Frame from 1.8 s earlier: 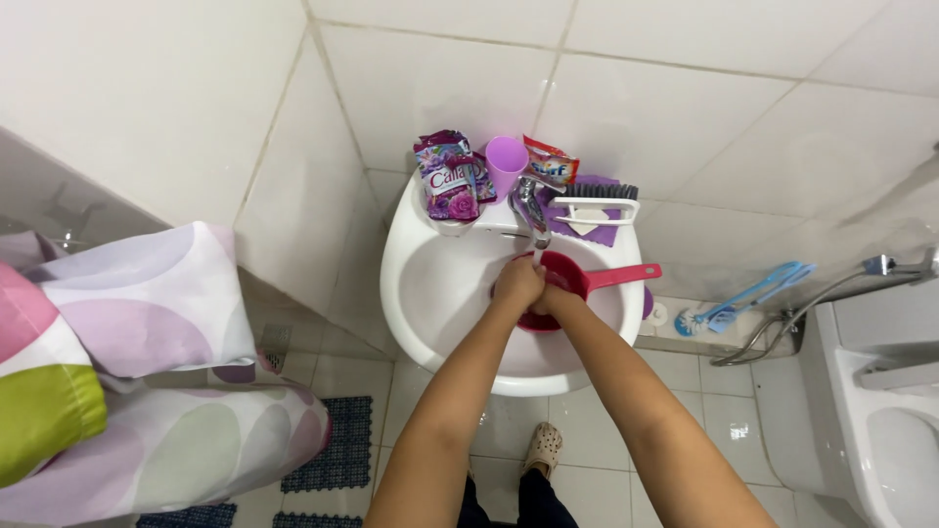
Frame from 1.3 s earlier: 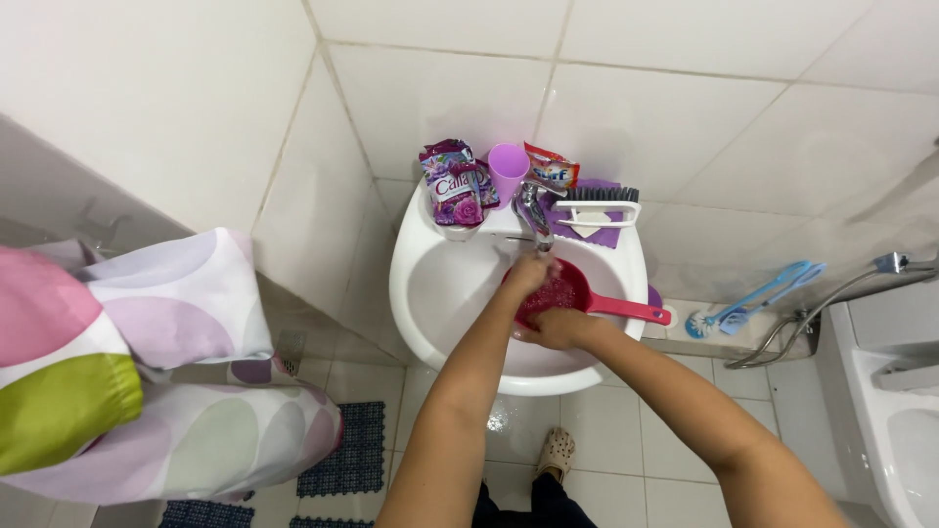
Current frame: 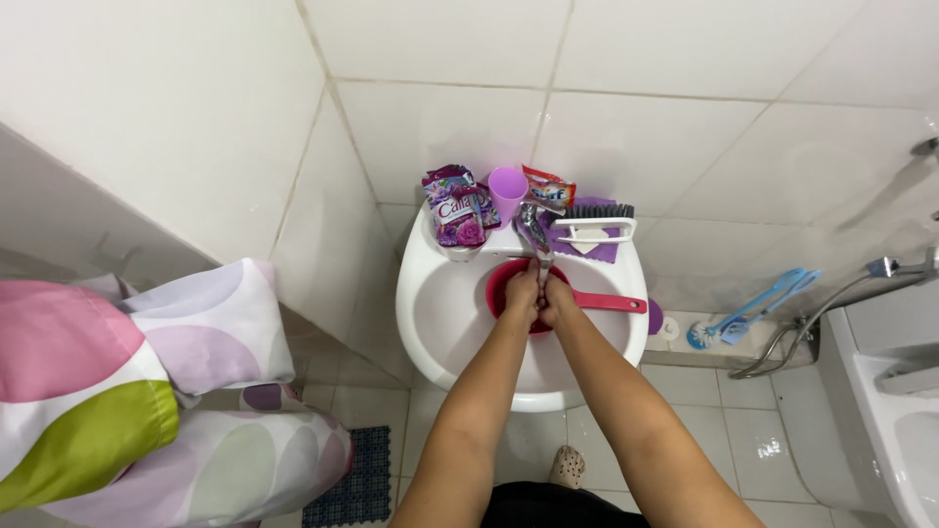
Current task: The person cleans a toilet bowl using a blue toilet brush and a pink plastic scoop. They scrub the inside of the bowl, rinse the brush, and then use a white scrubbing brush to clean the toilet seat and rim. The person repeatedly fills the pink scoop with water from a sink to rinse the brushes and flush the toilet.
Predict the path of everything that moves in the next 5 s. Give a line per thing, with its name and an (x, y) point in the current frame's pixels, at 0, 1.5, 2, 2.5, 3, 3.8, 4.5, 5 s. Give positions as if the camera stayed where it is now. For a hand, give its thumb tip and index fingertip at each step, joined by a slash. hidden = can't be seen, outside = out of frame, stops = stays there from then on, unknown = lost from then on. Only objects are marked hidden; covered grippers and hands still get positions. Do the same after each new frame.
pink plastic water scoop: (528, 293) (505, 292) (516, 302) (500, 303) (473, 318) (471, 318) (452, 311) (461, 314)
white scrubbing brush: (593, 224) (593, 224) (593, 224) (593, 224) (593, 224) (593, 224) (593, 224) (543, 240)
chrome faucet lever: (528, 219) (528, 219) (528, 219) (528, 219) (470, 226) (477, 240) (461, 243) (461, 243)
left hand: (537, 262)/(543, 274) (495, 297)/(500, 287) (510, 306)/(516, 296) (502, 304)/(505, 293) (473, 307)/(469, 301) (477, 298)/(476, 300) (461, 297)/(455, 288) (489, 302)/(487, 293)
right hand: (542, 276)/(537, 278) (525, 286)/(522, 270) (538, 298)/(537, 281) (525, 296)/(523, 285) (501, 236)/(500, 228) (496, 244)/(500, 238) (474, 251)/(480, 250) (554, 264)/(551, 263)

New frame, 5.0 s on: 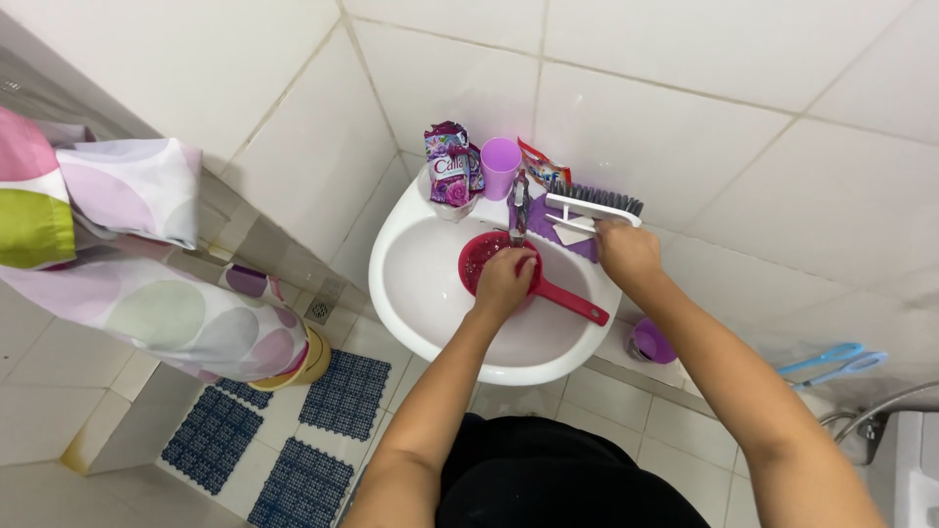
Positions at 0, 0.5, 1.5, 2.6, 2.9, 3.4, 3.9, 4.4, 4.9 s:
pink plastic water scoop: (503, 268) (546, 281) (653, 327) outside outside outside outside outside outside
white scrubbing brush: (594, 208) (579, 239) (615, 311) outside outside outside outside outside outside
left hand: (531, 261)/(531, 254) (573, 267)/(575, 254) (587, 284)/(587, 277) outside outside outside outside outside outside
right hand: (602, 238)/(599, 238) (597, 272)/(595, 261) (667, 380)/(685, 377) outside outside outside outside outside outside

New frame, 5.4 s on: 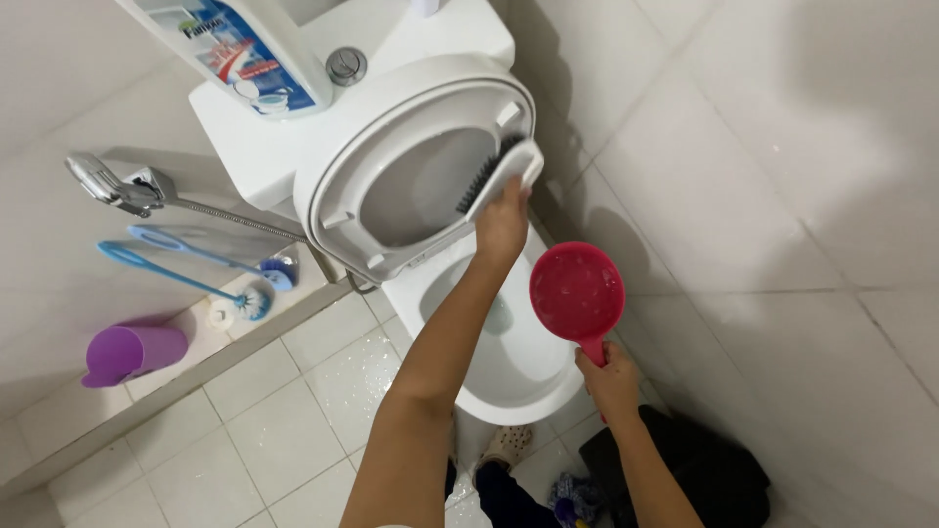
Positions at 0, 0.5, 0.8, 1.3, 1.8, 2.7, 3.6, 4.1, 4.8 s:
pink plastic water scoop: (577, 292) (552, 306) (504, 323) (484, 305) (508, 244) (540, 208) (525, 258) (536, 297) (561, 284)
white scrubbing brush: (502, 176) (430, 264) (342, 297) (351, 287) (412, 242) (395, 209) (391, 276) (407, 281) (404, 287)
white toilet seat: (425, 183) (425, 183) (425, 183) (425, 183) (425, 183) (437, 165) (442, 191) stops
left hand: (527, 198)/(521, 184) (447, 280)/(450, 269) (372, 313)/(365, 291) (377, 297)/(368, 281) (428, 247)/(420, 240) (401, 219)/(390, 206) (408, 293)/(410, 267) (421, 290)/(422, 274) (421, 296)/(421, 279)
right hand: (577, 351)/(581, 355) (548, 362)/(554, 368) (499, 379)/(504, 387) (479, 375)/(487, 382) (518, 312)/(531, 314) (553, 277)/(557, 281) (533, 311)/(526, 325) (544, 354)/(539, 359) (568, 337)/(564, 340)

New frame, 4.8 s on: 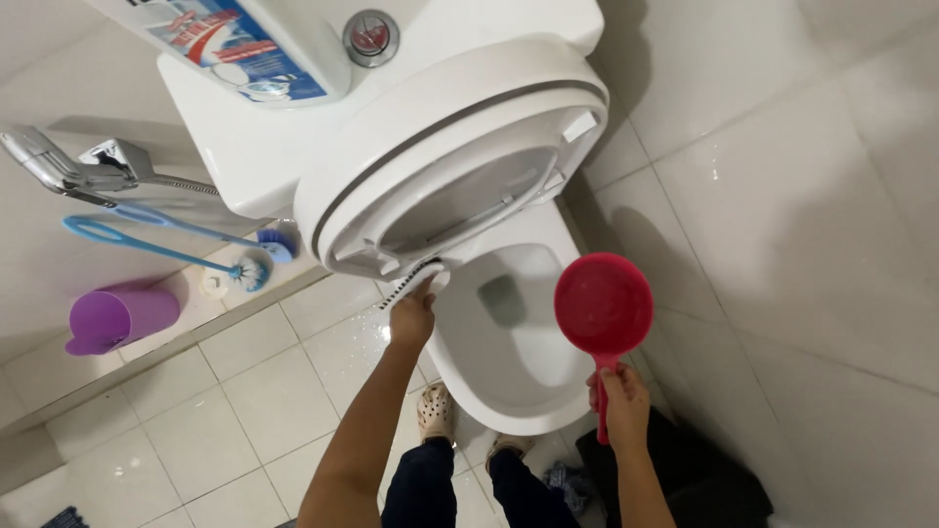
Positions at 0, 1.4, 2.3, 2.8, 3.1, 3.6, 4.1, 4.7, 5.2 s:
pink plastic water scoop: (603, 305) (692, 437) (498, 462) (457, 409) (391, 433) (292, 420) (231, 390) (290, 436) (399, 467)
white scrubbing brush: (415, 283) (607, 369) (409, 343) (402, 328) (331, 358) (217, 406) (114, 430) (178, 454) (316, 474)
white toilet seat: (467, 191) (467, 191) (467, 191) (467, 191) (467, 191) (467, 191) (442, 165) (535, 300) (544, 326)
left hand: (434, 295)/(435, 274) (615, 393)/(628, 378) (425, 360)/(426, 341) (409, 340)/(414, 313) (335, 375)/(347, 347) (259, 429)/(257, 404) (171, 445)/(164, 416) (232, 480)/(229, 445) (354, 501)/(344, 465)
right hand: (606, 370)/(600, 371) (669, 489)/(666, 490) (475, 523)/(484, 524) (438, 478)/(448, 470) (398, 489)/(391, 492) outside (254, 158)/(300, 190) (547, 465)/(548, 443) (567, 455)/(563, 452)

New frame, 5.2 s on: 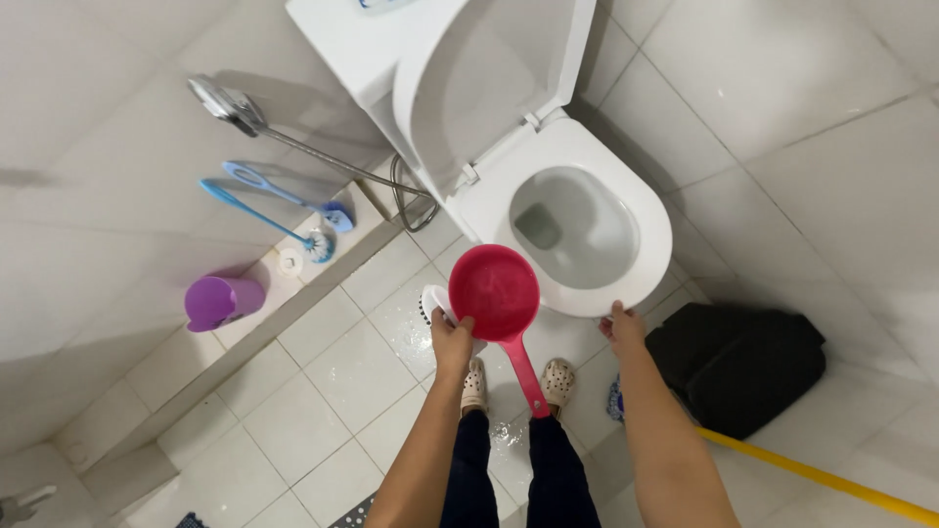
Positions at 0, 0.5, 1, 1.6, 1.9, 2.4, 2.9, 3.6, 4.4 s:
pink plastic water scoop: (494, 293) (509, 297) (552, 291) (614, 283) (590, 258) (551, 220) (582, 162) (609, 104) (679, 178)
white scrubbing brush: (437, 308) (457, 313) (493, 308) (546, 278) (532, 253) (498, 229) (506, 146) (533, 124) (586, 161)
white toilet seat: (575, 224) (557, 226) (557, 210) stops
left hand: (469, 318)/(454, 304) (489, 319)/(472, 307) (528, 315)/(508, 303) (555, 286)/(545, 268) (540, 258)/(534, 244) (501, 224)/(497, 207) (518, 151)/(510, 135) (544, 130)/(530, 117) (592, 163)/(588, 149)
right hand: (616, 300)/(613, 304) (595, 303)/(593, 308) (603, 344)/(574, 357) (615, 350)/(615, 345) (581, 324)/(586, 321) (549, 279)/(549, 281) (581, 221)/(583, 214) (600, 171)/(609, 154) (673, 235)/(675, 229)

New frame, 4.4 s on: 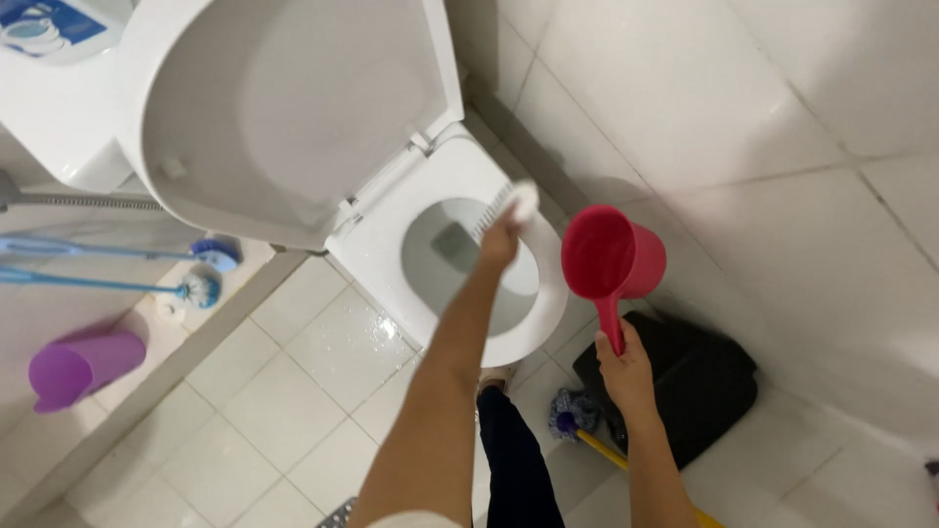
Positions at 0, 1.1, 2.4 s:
pink plastic water scoop: (609, 255) (441, 395) outside
white scrubbing brush: (508, 210) (433, 335) outside
left hand: (515, 213)/(509, 195) (443, 348)/(438, 321) outside
right hand: (600, 334)/(605, 318) (429, 508)/(447, 461) outside

